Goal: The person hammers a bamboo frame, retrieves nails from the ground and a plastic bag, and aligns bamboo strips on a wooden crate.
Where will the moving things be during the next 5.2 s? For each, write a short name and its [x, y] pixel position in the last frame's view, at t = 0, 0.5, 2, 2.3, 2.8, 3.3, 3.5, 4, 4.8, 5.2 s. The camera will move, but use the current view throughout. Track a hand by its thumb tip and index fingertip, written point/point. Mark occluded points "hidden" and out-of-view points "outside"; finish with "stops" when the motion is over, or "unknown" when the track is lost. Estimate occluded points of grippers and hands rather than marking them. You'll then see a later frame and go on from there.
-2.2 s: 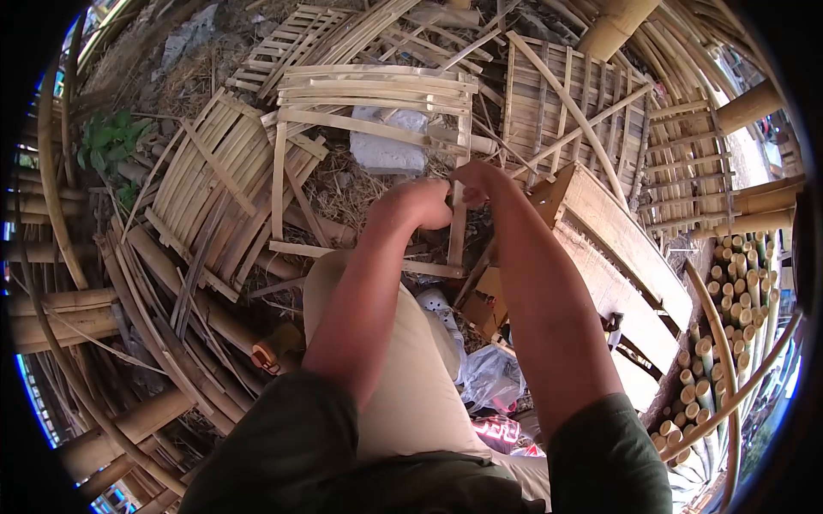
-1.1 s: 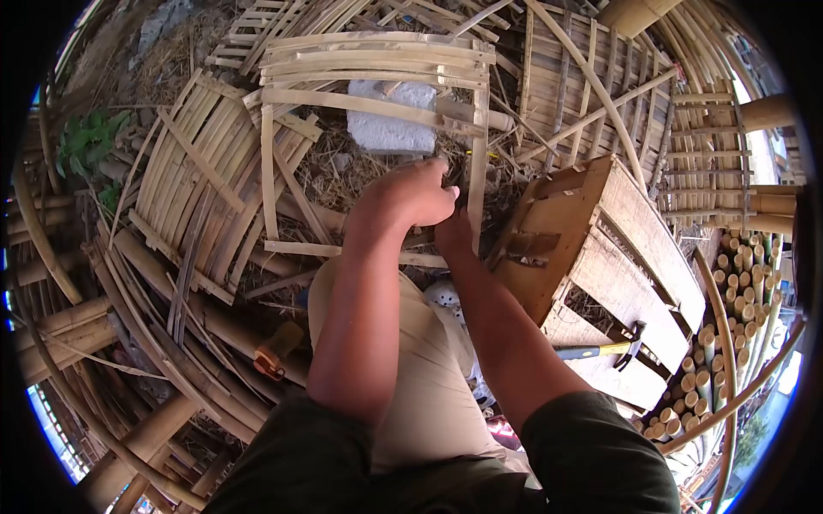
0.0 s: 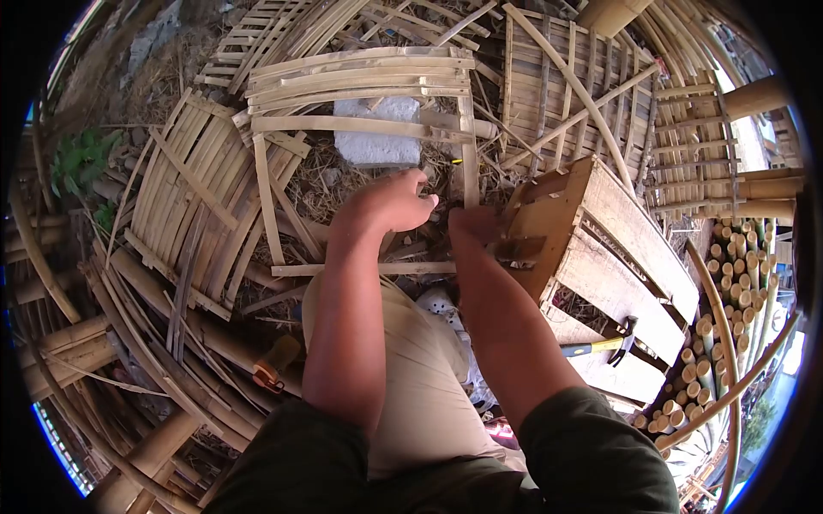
rectangular bamboo frame with slats: [364, 152] [370, 150] [667, 99] [697, 169] [656, 289] [618, 297] [617, 297] [630, 307] stops
flat bamboo strip: [360, 125] [361, 117] [401, 103] stops
left hand: [432, 199]/[416, 176] [399, 130]/[398, 96] [329, 96]/[332, 77] [402, 106]/[410, 95] [581, 285]/[570, 273] [581, 340]/[569, 326] [578, 344]/[567, 322] [550, 286]/[557, 282] [368, 104]/[359, 103] [361, 98]/[352, 89]
right hand: [465, 214]/[491, 213] [475, 202]/[484, 208] [716, 200]/[719, 207] [727, 325]/[727, 330] [668, 397]/[669, 398] [649, 395]/[646, 396] [652, 396]/[655, 403] [636, 372]/[662, 355] [591, 370]/[617, 338] [593, 362]/[616, 331]

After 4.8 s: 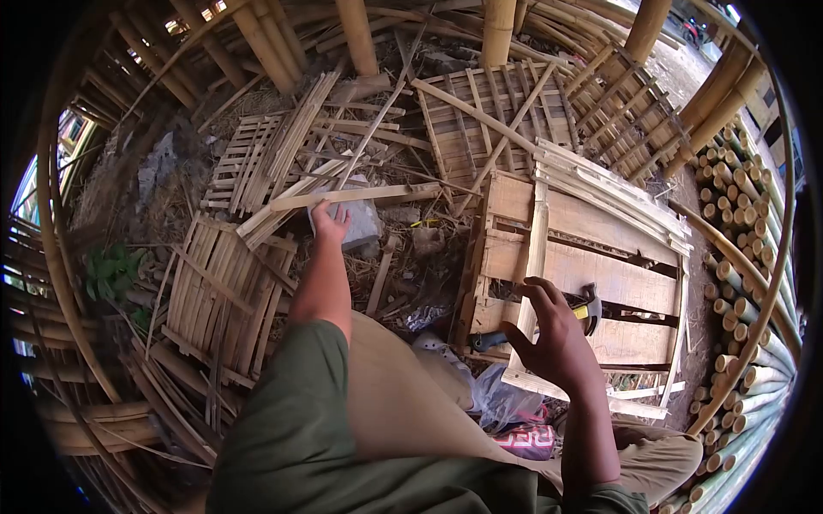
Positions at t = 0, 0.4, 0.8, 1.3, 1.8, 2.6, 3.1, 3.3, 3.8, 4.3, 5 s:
flat bamboo strip: [355, 194] [355, 196] [341, 185] [322, 127] [619, 247] [711, 259] [645, 238] [623, 233] [620, 222] [620, 229] [620, 230]
left hand: [327, 199]/[324, 201] [322, 197]/[316, 192] [313, 170]/[314, 168] [276, 108]/[287, 96] [569, 297]/[558, 169] [626, 228]/[623, 200] [548, 191]/[552, 183] [532, 198]/[535, 190] [544, 200]/[536, 168] [546, 208]/[544, 181] [550, 214]/[552, 192]
right hand: [510, 325]/[522, 289] [514, 319]/[525, 286] [532, 328]/[547, 298] [576, 360]/[594, 330] [684, 344]/[666, 323] [768, 347]/[759, 339] [729, 280]/[719, 278] [711, 265]/[701, 271] [691, 263]/[686, 260] [685, 268]/[685, 266] [685, 269]/[686, 265]

